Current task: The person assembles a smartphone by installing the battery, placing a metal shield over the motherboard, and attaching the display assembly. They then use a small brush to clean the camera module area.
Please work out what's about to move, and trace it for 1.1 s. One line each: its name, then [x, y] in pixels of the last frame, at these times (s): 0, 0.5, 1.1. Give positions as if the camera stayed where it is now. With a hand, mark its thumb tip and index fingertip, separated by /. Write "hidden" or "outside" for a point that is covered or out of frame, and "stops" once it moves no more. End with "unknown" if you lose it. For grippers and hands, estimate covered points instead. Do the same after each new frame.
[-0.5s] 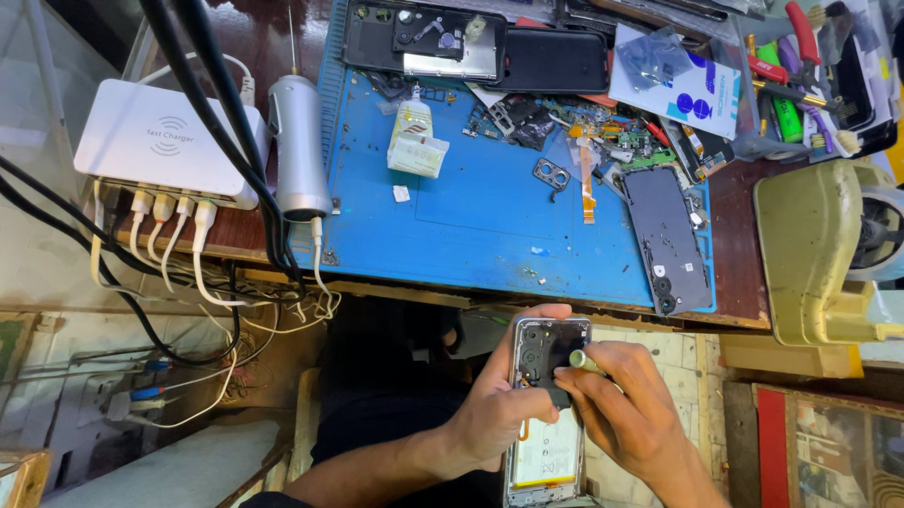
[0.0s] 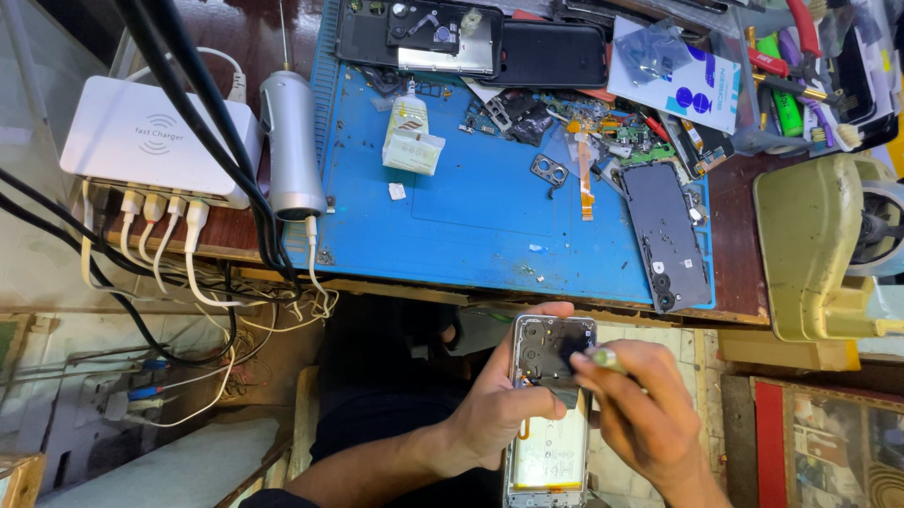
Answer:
small green screwdriver: [599, 358] [649, 369] [618, 387]
left hand: [555, 409]/[568, 307] [558, 391]/[575, 307] [551, 383]/[568, 309]
right hand: [598, 376]/[592, 353] [635, 373]/[720, 346] [604, 410]/[665, 392]

